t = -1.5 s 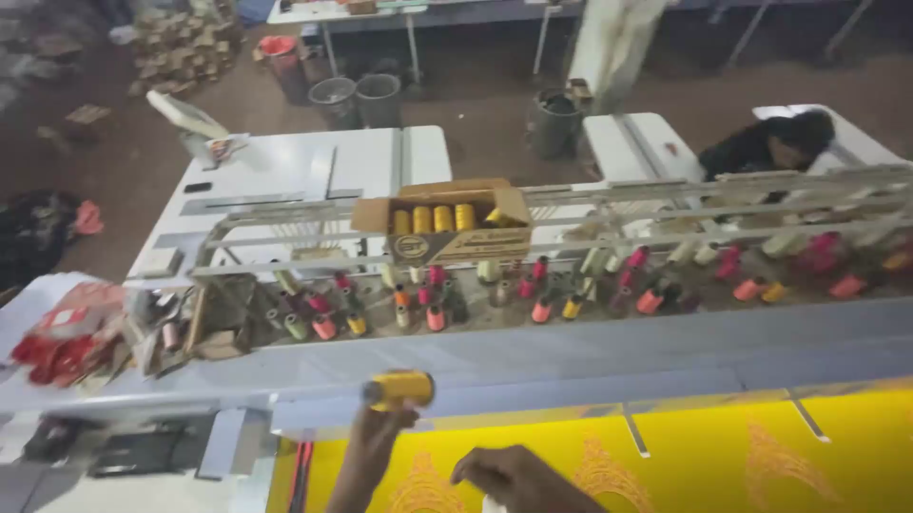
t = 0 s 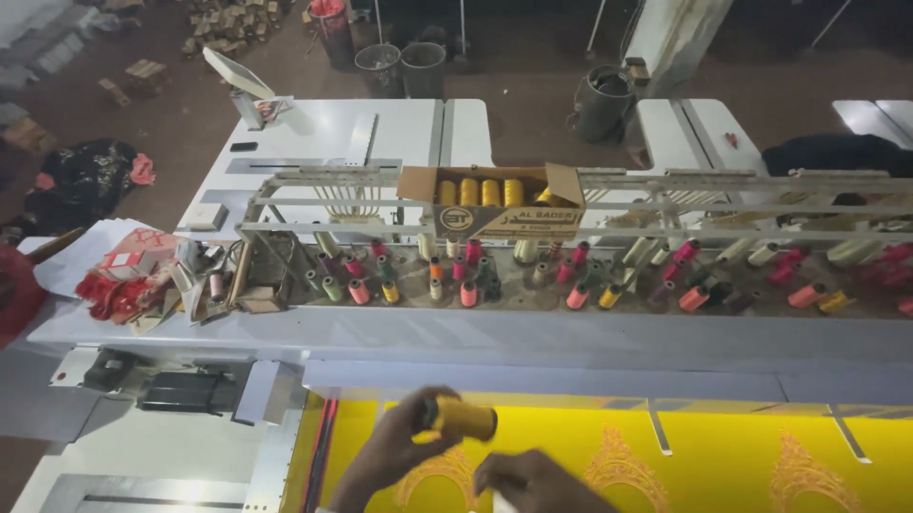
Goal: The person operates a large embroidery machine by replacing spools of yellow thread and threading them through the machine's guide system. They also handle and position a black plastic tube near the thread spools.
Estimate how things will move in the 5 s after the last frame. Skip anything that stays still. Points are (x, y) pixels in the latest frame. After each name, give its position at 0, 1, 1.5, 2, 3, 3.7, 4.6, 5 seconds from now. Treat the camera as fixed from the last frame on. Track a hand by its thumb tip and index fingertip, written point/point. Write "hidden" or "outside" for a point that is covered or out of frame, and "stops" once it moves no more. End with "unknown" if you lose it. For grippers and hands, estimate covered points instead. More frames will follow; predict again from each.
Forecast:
yellow thread spool: (459, 419) (407, 327) (407, 322) (449, 310) (494, 288) stops
dark green thread spool: hidden hidden (503, 283) (488, 275) (503, 291) (509, 310) (514, 286) (500, 248)
left hand: (457, 440)/(457, 402) (389, 341)/(408, 342) (399, 327)/(401, 344) (455, 315)/(438, 304) (491, 311)/(487, 306) (505, 378)/(518, 374) (482, 326)/(486, 326) (479, 306)/(480, 307)
right hand: (488, 480)/(478, 493) (506, 408)/(483, 409) (499, 468)/(524, 479) (480, 307)/(490, 290) (498, 335)/(507, 333) (520, 370)/(513, 366) (524, 315)/(533, 308) (498, 268)/(508, 241)

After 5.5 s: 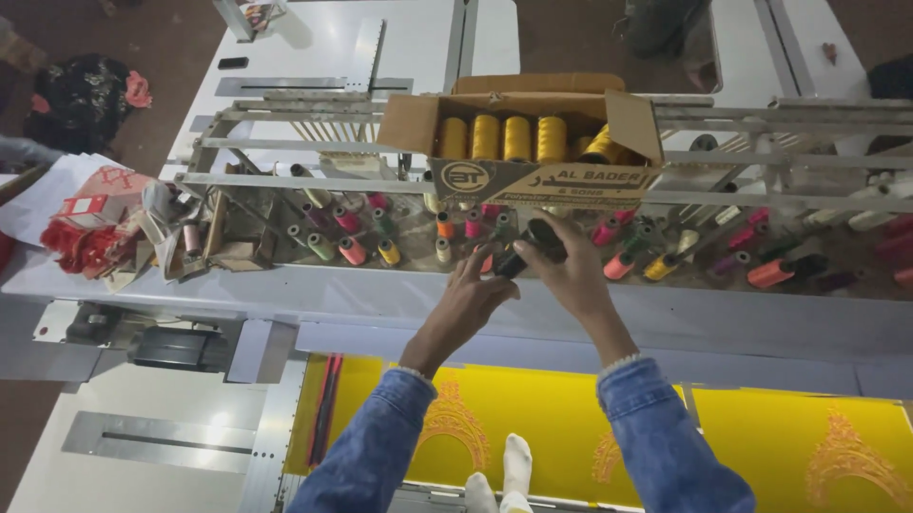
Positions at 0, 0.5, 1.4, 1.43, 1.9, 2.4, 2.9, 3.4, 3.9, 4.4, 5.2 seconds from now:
dark green thread spool: (525, 249) (503, 279) (647, 391) (642, 393) (634, 419) (542, 430) (548, 402) (590, 308) (581, 300) stops
open cardboard box of yellow spools: (534, 151) (534, 151) (534, 151) (534, 151) (534, 151) (534, 151) (534, 151) (534, 151) (533, 142) (557, 141) (765, 159)
left hand: (516, 297)/(518, 289) (493, 267)/(508, 266) (436, 315)/(449, 314) (432, 316)/(445, 314) (395, 312)/(408, 309) (511, 373)/(525, 392) (510, 351)/(485, 362) (420, 258)/(415, 236) (414, 138)/(402, 125) (448, 143)/(444, 138) (664, 164)/(645, 151)
right hand: (515, 242)/(533, 207) (549, 279)/(561, 264) (622, 385)/(632, 379) (617, 391)/(629, 381) (608, 429)/(627, 406) (517, 435)/(518, 409) (521, 407)/(530, 406) (580, 313)/(591, 292) (642, 285)/(629, 264) (591, 183)/(598, 146) (907, 152)/outside

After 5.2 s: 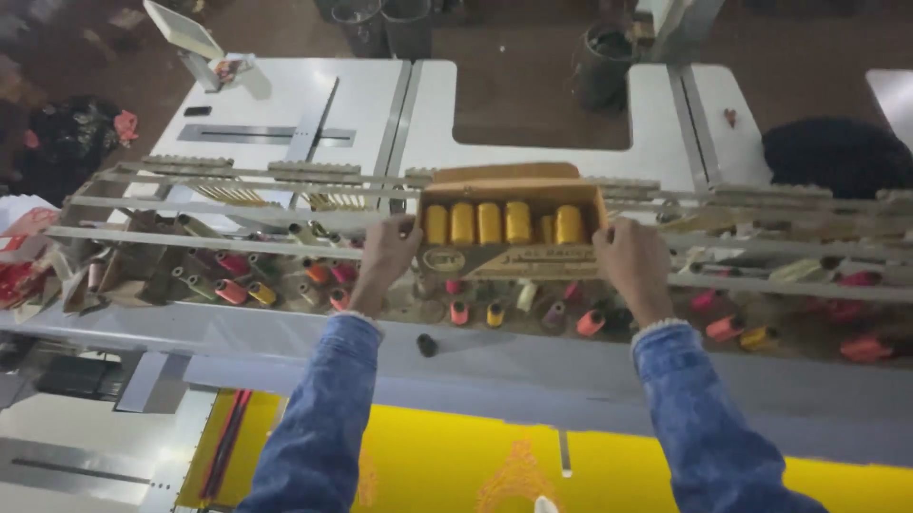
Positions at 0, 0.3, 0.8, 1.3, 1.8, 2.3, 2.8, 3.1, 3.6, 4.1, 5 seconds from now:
open cardboard box of yellow spools: (509, 231) (618, 226) (689, 227) stops
yellow thread spool: (569, 225) (569, 225) (761, 226) (717, 235) (654, 386) (645, 428) (594, 442) (597, 461) outside outside (620, 456)
left hand: (423, 232)/(421, 220) (526, 221)/(514, 206) (599, 219)/(580, 210) (637, 274)/(625, 262) (671, 388)/(654, 367) (681, 443)/(640, 396) (600, 429)/(641, 424) (592, 443)/(649, 452) outside outside (632, 475)/(640, 491)
right hand: (606, 231)/(612, 246) (718, 231)/(719, 246) (761, 222)/(798, 241) (690, 263)/(742, 269) (646, 406)/(671, 394) (701, 466)/(700, 406) (691, 499)/(668, 485) (715, 496)/(692, 492) outside outside outside

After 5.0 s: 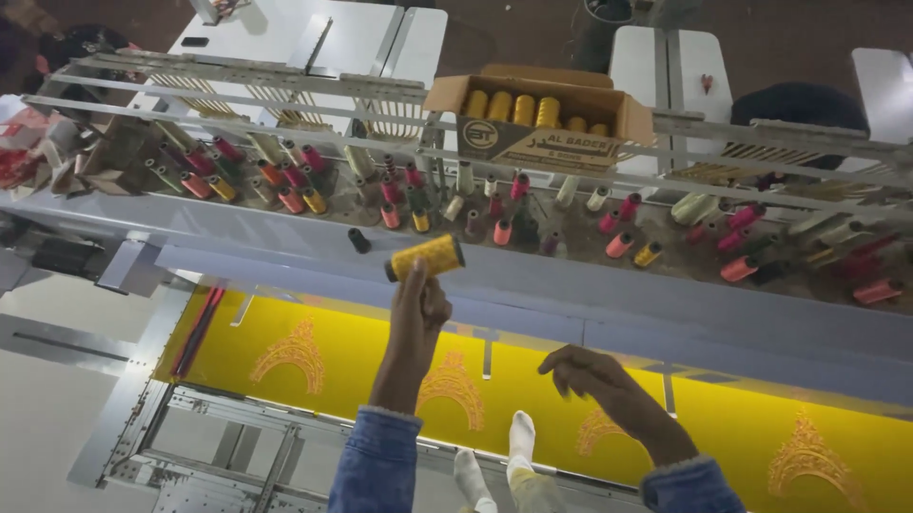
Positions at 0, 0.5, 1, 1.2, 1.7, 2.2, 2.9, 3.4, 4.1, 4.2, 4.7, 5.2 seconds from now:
yellow thread spool: (425, 259) (444, 259) (434, 251) (430, 246) (412, 262) (486, 234) (521, 233) (528, 239) stops
dark green thread spool: hidden hidden hidden hidden (527, 217) (532, 222) (549, 226) (557, 246) (552, 278) (552, 292) (578, 333) (602, 289)
left hand: (420, 262)/(428, 278) (442, 261)/(444, 284) (432, 254)/(429, 275) (428, 248)/(435, 253) (412, 266)/(416, 267) (496, 240)/(478, 241) (527, 241)/(515, 228) (530, 247)/(516, 250) (514, 301)/(525, 309) (524, 307)/(535, 317) (533, 279)/(541, 281) (509, 251)/(512, 263)
right hand: (565, 370)/(545, 375) (558, 361)/(572, 353) (568, 385)/(549, 383) (564, 387)/(546, 392) (575, 383)/(568, 391) (528, 234)/(540, 234) (544, 261)/(564, 245) (566, 274)/(562, 269) (542, 316)/(548, 306) (541, 328)/(549, 317) (577, 357)/(576, 346) (616, 317)/(612, 296)

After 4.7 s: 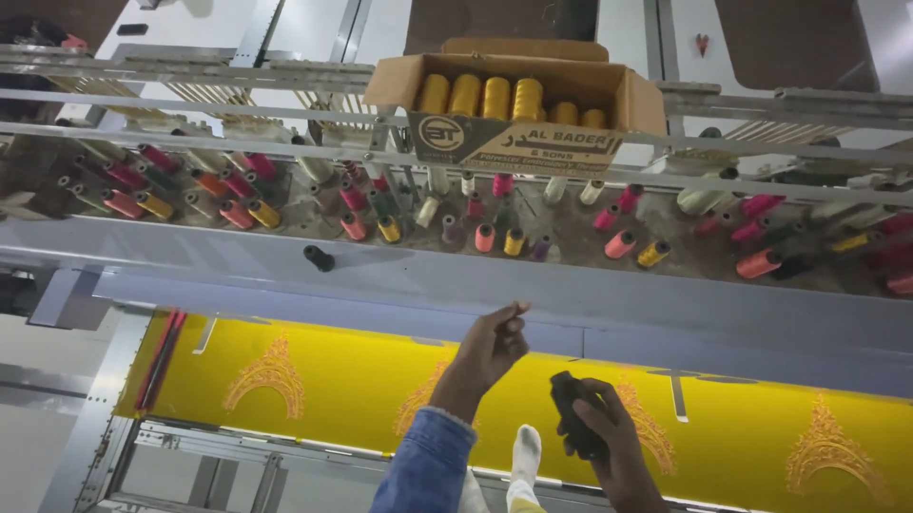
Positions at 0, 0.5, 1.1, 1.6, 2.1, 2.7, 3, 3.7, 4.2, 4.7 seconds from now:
dark green thread spool: (579, 415) (606, 341) (513, 238) (533, 301) (646, 404) (630, 459) (634, 471) (548, 449) (566, 419) (546, 433)
left hand: (518, 305)/(528, 307) (485, 278)/(490, 291) (507, 266)/(512, 272) (480, 282)/(495, 279) (417, 315)/(428, 315) (325, 294)/(336, 286) (290, 286)/(307, 278) (536, 438)/(548, 422) (527, 370)/(513, 395) (526, 388)/(513, 400)
right hand: (577, 407)/(575, 388) (623, 354)/(615, 322) (499, 237)/(513, 206) (548, 300)/(555, 299) (618, 404)/(634, 390) (606, 466)/(626, 445) (612, 480)/(632, 463) (522, 464)/(525, 434) (565, 394)/(539, 388) (516, 424)/(517, 424)

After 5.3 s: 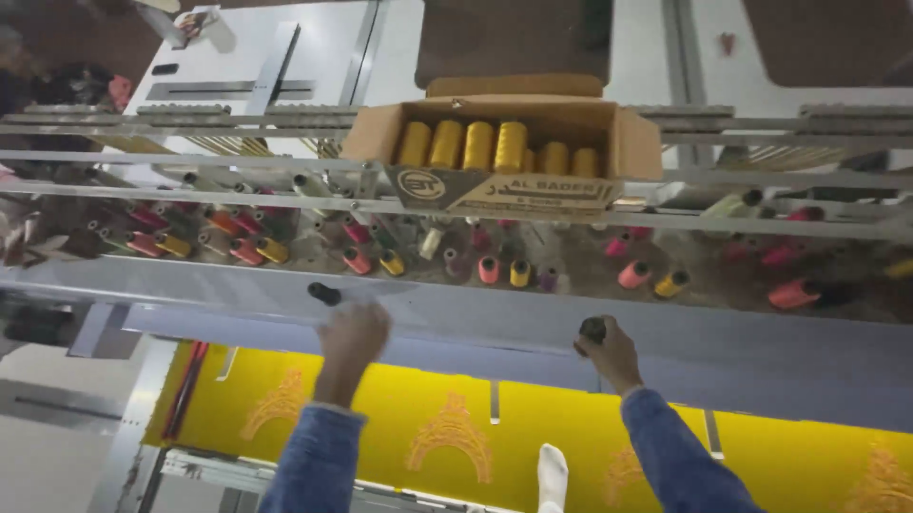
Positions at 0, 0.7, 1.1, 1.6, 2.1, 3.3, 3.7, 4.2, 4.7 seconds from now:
open cardboard box of yellow spools: (502, 160) (499, 158) (591, 163) (826, 189) outside outside stops
dark green thread spool: (592, 332) (539, 313) stops
yellow thread spool: (509, 147) (509, 147) (509, 147) (509, 147) outside (712, 286) (625, 320) (602, 311) (714, 362)
left hand: (386, 320)/(374, 311) (386, 156)/(379, 170) (475, 155)/(472, 177) (708, 170)/(687, 186) (896, 175)/(842, 195) (900, 355)/(859, 308) (704, 346)/(711, 363) (661, 317)/(621, 296) (767, 374)/(734, 338)
right hand: (575, 334)/(594, 320) (551, 333)/(543, 308) (659, 457)/(649, 430) outside/(904, 393) outside outside/(894, 489) outside (687, 279)/(682, 278) (824, 406)/(807, 388)

